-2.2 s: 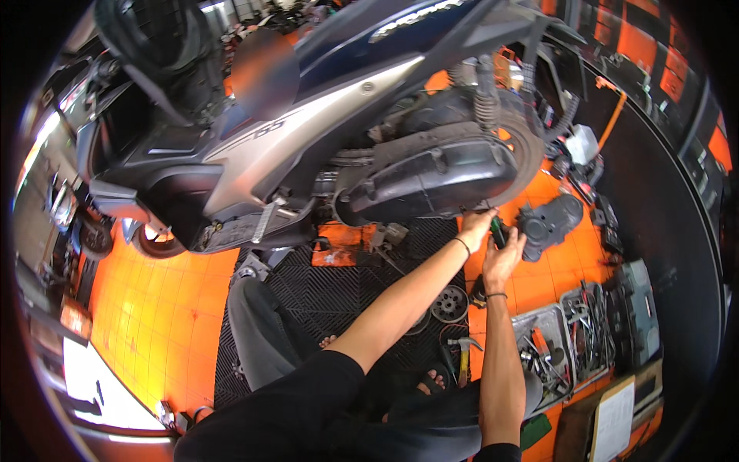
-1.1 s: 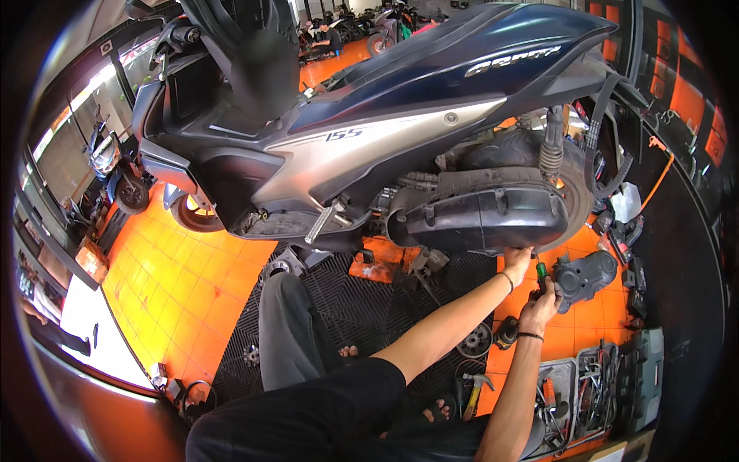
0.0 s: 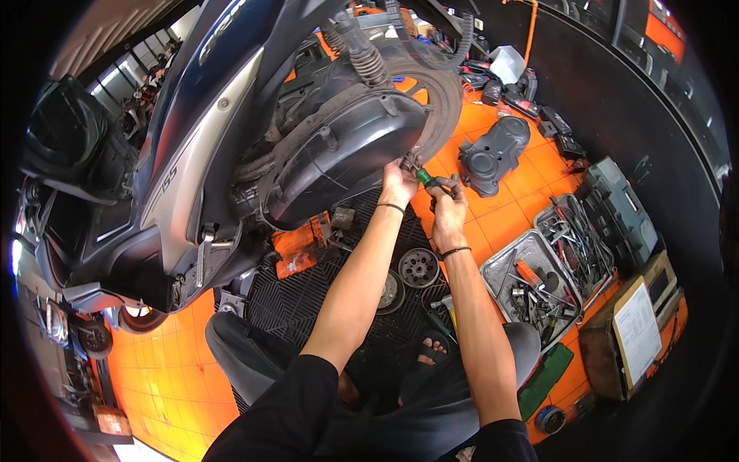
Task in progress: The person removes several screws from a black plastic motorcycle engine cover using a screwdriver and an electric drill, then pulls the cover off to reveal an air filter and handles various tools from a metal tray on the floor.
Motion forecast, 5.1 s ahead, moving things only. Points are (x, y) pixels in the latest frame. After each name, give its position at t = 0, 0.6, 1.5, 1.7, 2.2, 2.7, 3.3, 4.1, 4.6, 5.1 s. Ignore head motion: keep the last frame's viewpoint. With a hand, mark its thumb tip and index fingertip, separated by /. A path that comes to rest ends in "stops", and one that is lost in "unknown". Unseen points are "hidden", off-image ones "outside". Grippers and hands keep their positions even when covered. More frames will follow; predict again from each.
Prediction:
green and black screwdriver: (425, 178) (415, 166) (455, 136) (470, 126) (441, 189) (346, 208) (339, 206) (344, 206) (347, 205) (359, 203)
left hand: (397, 147)/(406, 147) (383, 150)/(392, 150) (416, 181)/(433, 187) (494, 275)/(488, 287) (417, 277)/(416, 266) (321, 168)/(300, 123) (305, 159)/(273, 119) (309, 162)/(276, 122) (316, 164)/(284, 123) (344, 168)/(317, 117)
right hand: (433, 180)/(438, 178) (420, 184)/(421, 170) (442, 171)/(451, 154) (450, 166)/(475, 142) (436, 186)/(439, 188) (343, 211)/(351, 209) (332, 212)/(343, 204) (339, 213)/(348, 204) (342, 212)/(350, 204) (372, 200)/(360, 210)

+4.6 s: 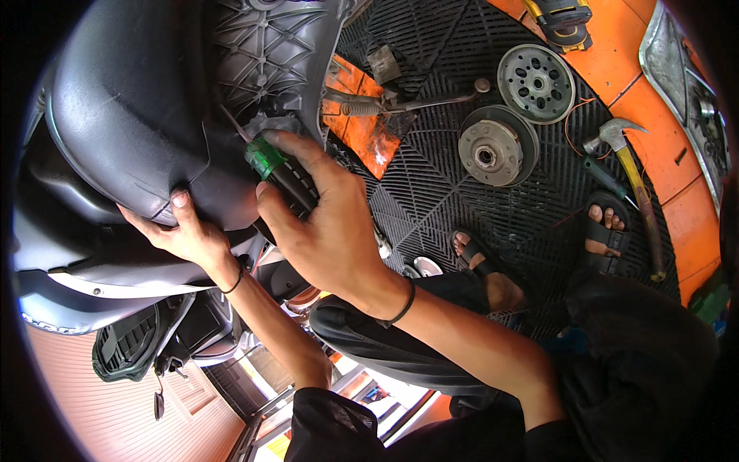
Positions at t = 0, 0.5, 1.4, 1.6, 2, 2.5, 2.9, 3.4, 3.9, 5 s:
green and black screwdriver: (264, 157) (280, 128) (314, 72) (308, 86) (338, 65) (328, 39) (292, 99) (335, 80) (325, 78) (270, 110)
left hand: (169, 185)/(126, 189) (196, 129)/(114, 155) (164, 82)/(98, 128) (166, 84)/(97, 129) (183, 77)/(102, 124) (180, 84)/(101, 131) (182, 83)/(101, 133) (196, 90)/(116, 131) (189, 84)/(105, 131) (175, 95)/(97, 143)
right hand: (265, 185)/(275, 139) (289, 100)/(287, 145) (277, 68)/(284, 54) (267, 83)/(269, 62) (330, 91)/(318, 41) (324, 17)/(332, 43) (291, 113)/(246, 68) (358, 87)/(309, 57) (299, 80)/(303, 65) (262, 133)/(271, 67)

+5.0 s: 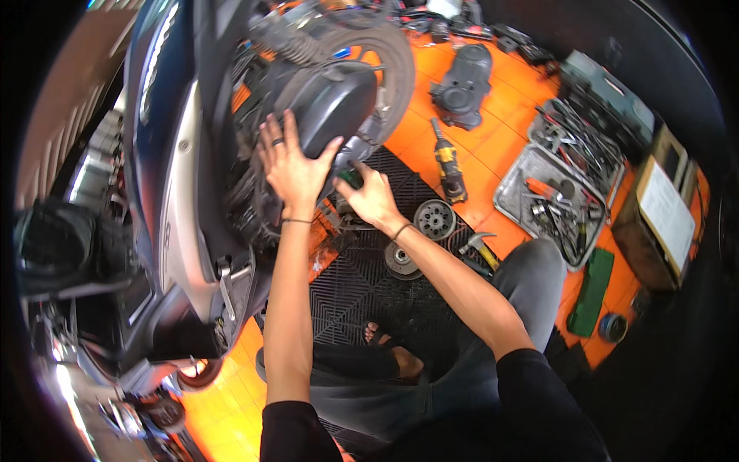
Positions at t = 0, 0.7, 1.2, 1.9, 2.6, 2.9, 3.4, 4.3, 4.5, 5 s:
left hand: (337, 139)/(286, 110) (327, 141)/(279, 113) (326, 140)/(278, 116) (329, 139)/(281, 113) (320, 136)/(276, 113) (317, 141)/(272, 118) (324, 139)/(278, 115) (329, 139)/(281, 114) (333, 143)/(282, 118) (331, 208)/(332, 206)
right hand: (343, 180)/(351, 161) (360, 167)/(349, 170) (346, 204)/(344, 176) (347, 177)/(343, 188) (349, 170)/(342, 178) (336, 203)/(330, 173) (351, 179)/(343, 189) (354, 183)/(347, 188) (356, 178)/(361, 180) (370, 174)/(360, 183)

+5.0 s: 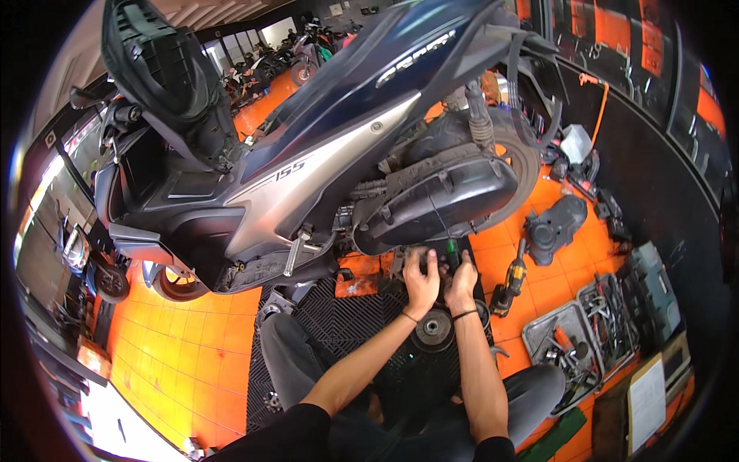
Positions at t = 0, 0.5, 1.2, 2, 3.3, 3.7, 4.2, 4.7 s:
green and black screwdriver: (451, 247) (454, 247) (465, 248) (460, 248) (458, 251) (457, 253) (456, 252) (477, 270)
left hand: (430, 253)/(430, 252) (442, 225)/(449, 226) (456, 229)/(460, 235) (447, 231)/(458, 235) (450, 226)/(457, 230) (452, 229)/(459, 230) (441, 230)/(446, 232) (439, 226)/(442, 227)
right hand: (466, 251)/(455, 252) (449, 260)/(459, 247) (481, 254)/(474, 257) (472, 251)/(471, 254) (463, 257)/(469, 256) (460, 271)/(465, 246) (461, 266)/(470, 253) (476, 287)/(489, 283)

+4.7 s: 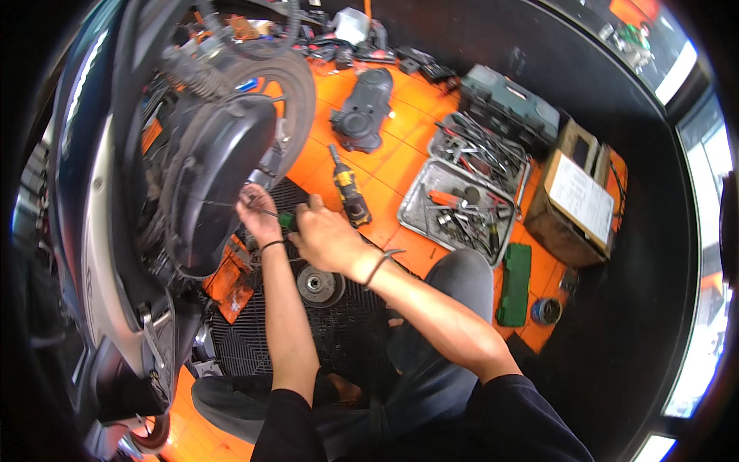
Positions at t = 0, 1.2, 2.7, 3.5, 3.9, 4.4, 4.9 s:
green and black screwdriver: (285, 219) (346, 129) (269, 228) (232, 285) (407, 261) (549, 230) hidden
black plastic air filter cover: (219, 179) (219, 179) (249, 271) (296, 268) (357, 186) (521, 251) (524, 290)
left hand: (237, 200)/(240, 198) (226, 245)/(248, 231) (212, 286)/(207, 276) (216, 314)/(229, 294) (231, 315)/(246, 296) (244, 312)/(259, 297) (287, 316)/(296, 315)
right hand: (297, 237)/(308, 221) (335, 143)/(336, 141) (262, 251)/(273, 230) (244, 297)/(249, 297) (293, 164)/(298, 162) (549, 223)/(541, 232) (548, 265)/(546, 272)

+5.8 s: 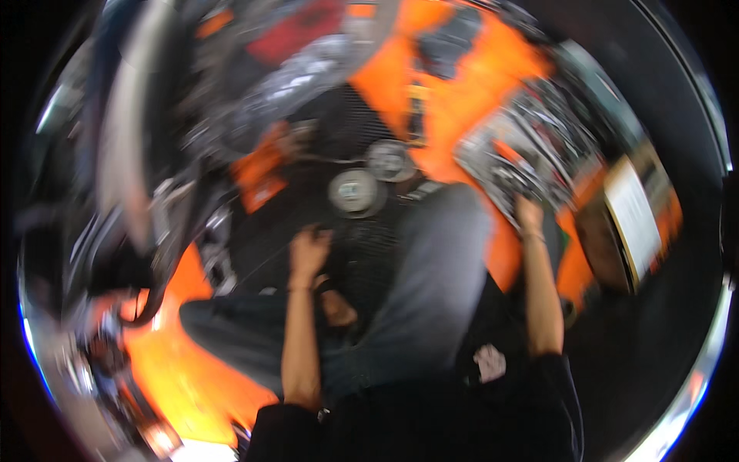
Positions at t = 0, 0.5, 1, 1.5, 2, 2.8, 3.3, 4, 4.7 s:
flat orange and white package: (509, 154) (509, 154) (509, 154) (526, 151) (535, 157) (510, 170) stops
left hand: (328, 233)/(320, 227) (154, 183)/(148, 183) (164, 181)/(145, 184) (162, 187)/(141, 187) (167, 182)/(150, 190) (277, 222)/(260, 206) (366, 295)/(362, 285) (345, 327)/(345, 326) (345, 329)/(345, 329)
right hand: (517, 199)/(515, 203) (514, 217)/(519, 201) (503, 190)/(504, 178) (522, 156)/(524, 151) (531, 165)/(536, 157) (564, 170)/(563, 164) (567, 153)/(572, 144) (565, 160)/(570, 151) (556, 154)/(564, 154)

